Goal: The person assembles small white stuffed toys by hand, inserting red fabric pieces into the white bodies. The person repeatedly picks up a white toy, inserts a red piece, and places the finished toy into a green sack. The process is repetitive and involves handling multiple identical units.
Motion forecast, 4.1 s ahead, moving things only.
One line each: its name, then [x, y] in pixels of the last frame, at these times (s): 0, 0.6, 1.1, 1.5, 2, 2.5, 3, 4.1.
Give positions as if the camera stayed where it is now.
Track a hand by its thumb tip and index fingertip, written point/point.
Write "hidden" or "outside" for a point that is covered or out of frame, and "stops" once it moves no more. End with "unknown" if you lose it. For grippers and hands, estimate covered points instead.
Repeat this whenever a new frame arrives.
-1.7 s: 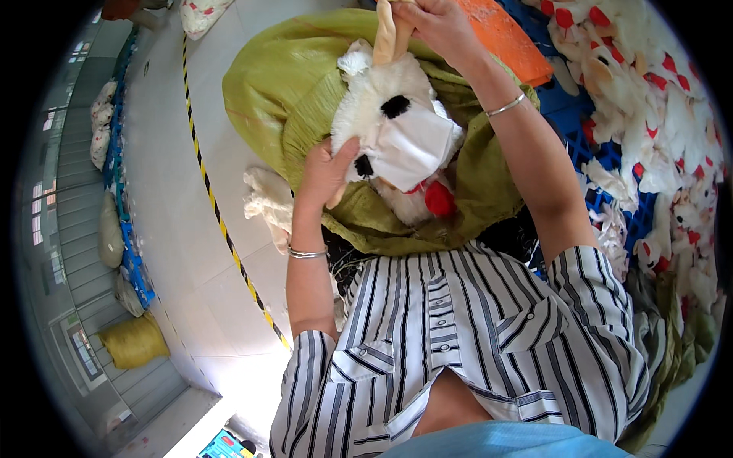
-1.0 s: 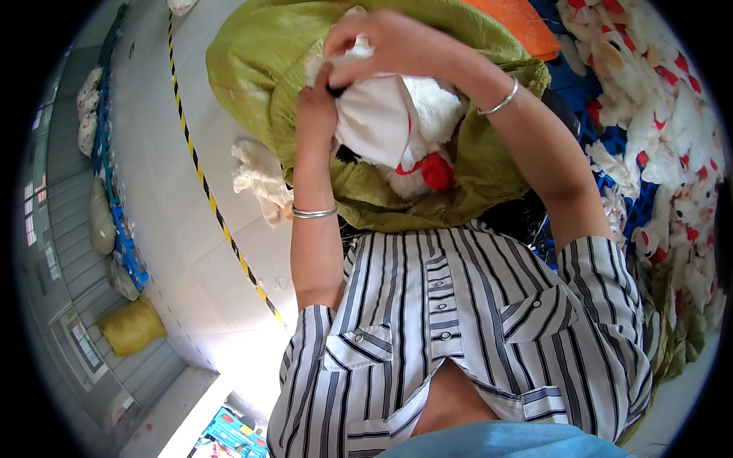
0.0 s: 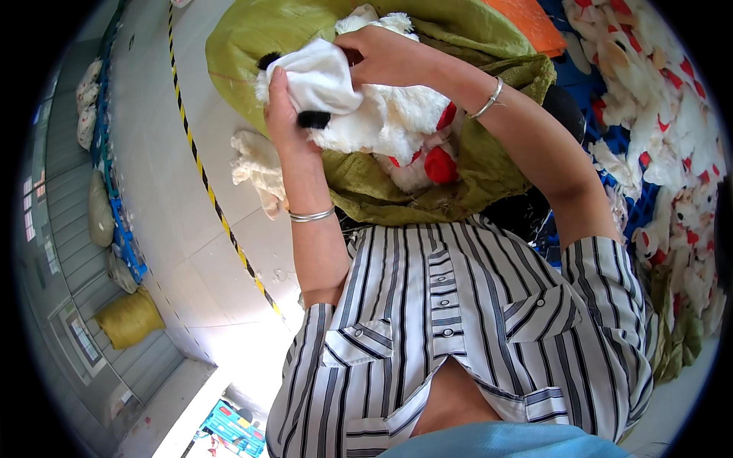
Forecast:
white plush lamb skin with red paws: [364, 103] [363, 119] [332, 107] [339, 90] [336, 114] [327, 109] [371, 107] [350, 83]
left hand: [275, 71]/[294, 61] [286, 128]/[295, 115] [225, 84]/[255, 53] [275, 122]/[284, 105] [237, 94]/[239, 84] [201, 122]/[216, 117] [346, 106]/[332, 83] [185, 135]/[195, 135]
right hand: [340, 72]/[337, 67] outside [371, 116]/[363, 91] [346, 66]/[340, 60] [326, 105]/[345, 93] [342, 64]/[334, 69] [344, 64]/[338, 71] outside

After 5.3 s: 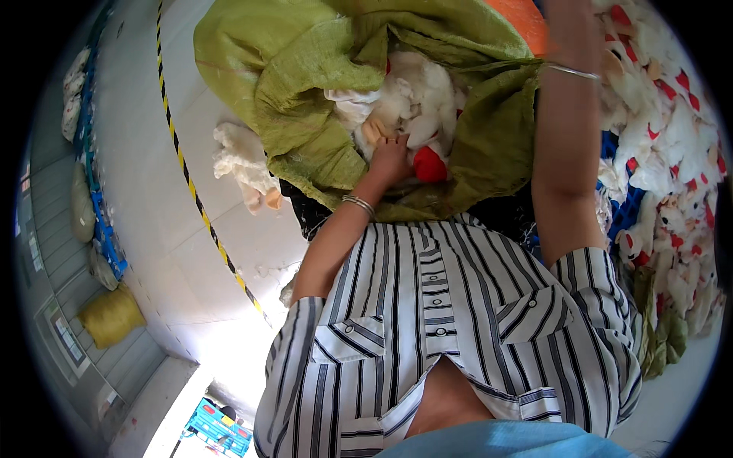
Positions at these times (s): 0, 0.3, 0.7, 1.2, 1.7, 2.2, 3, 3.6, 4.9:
white plush lamb skin with red paws: [403, 149] [396, 137] [311, 344] [538, 375] outside hidden [485, 296] [585, 305] [540, 123]
left hand: [414, 160]/[407, 135] [374, 117]/[360, 107] [268, 103]/[243, 77] [300, 120]/[267, 96] [230, 120]/[231, 95] [262, 105]/[246, 55] [340, 106]/[323, 53] [255, 130]/[255, 121] [291, 64]/[309, 43]

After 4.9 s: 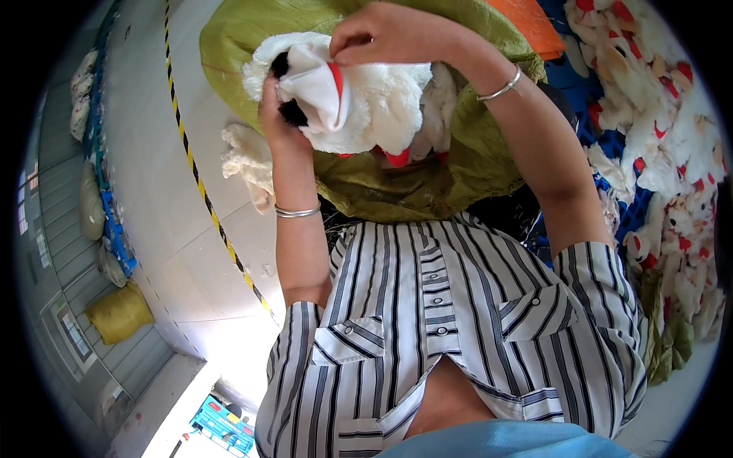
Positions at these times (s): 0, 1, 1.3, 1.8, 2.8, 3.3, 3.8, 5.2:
white plush lamb skin with red paws: [344, 97] [345, 93] [347, 119] [318, 99] [349, 118] [371, 114] [362, 111] [361, 117]
left hand: [273, 74]/[289, 55] [273, 90]/[278, 86] [319, 122]/[314, 117] [288, 134]/[281, 110] [318, 84]/[305, 84] [326, 76]/[316, 75] [298, 69]/[297, 74] [296, 81]/[303, 73]
right hand: [344, 54]/[343, 52] [323, 31]/[327, 49] [331, 26]/[328, 39] [334, 48]/[311, 23] [322, 56]/[313, 53] [341, 35]/[327, 28] [330, 55]/[334, 57] [329, 62]/[313, 43]

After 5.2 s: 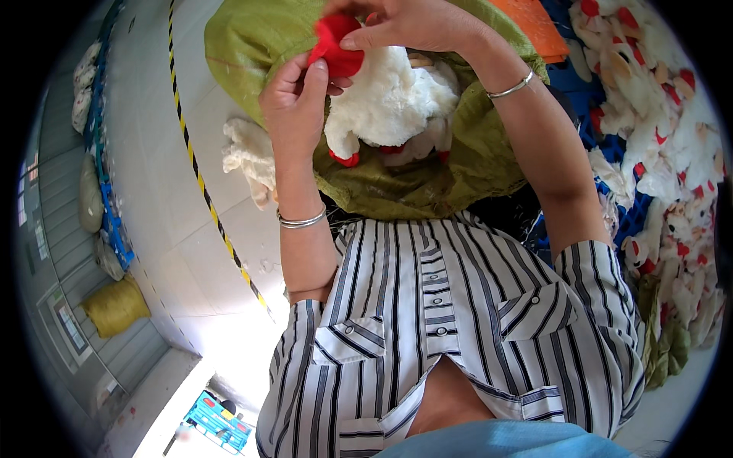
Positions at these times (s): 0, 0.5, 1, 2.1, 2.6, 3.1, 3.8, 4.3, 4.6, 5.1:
white plush lamb skin with red paws: [381, 97] [381, 99] [366, 66] [394, 99] [361, 57] [368, 70] [355, 104] [338, 80] [347, 98] [332, 98]
left hand: [315, 58]/[322, 51] [346, 65]/[324, 48] [275, 94]/[271, 81] [295, 57]/[295, 53] [181, 125]/[180, 111] [207, 116]/[209, 104] [191, 125]/[202, 113] [349, 91]/[325, 75] [281, 72]/[285, 65] [267, 77]/[273, 73]
right hand: [353, 38]/[337, 20] [365, 18]/[358, 18] outside [340, 66]/[355, 46] outside outside outside outside [359, 76]/[373, 66] [345, 28]/[355, 35]

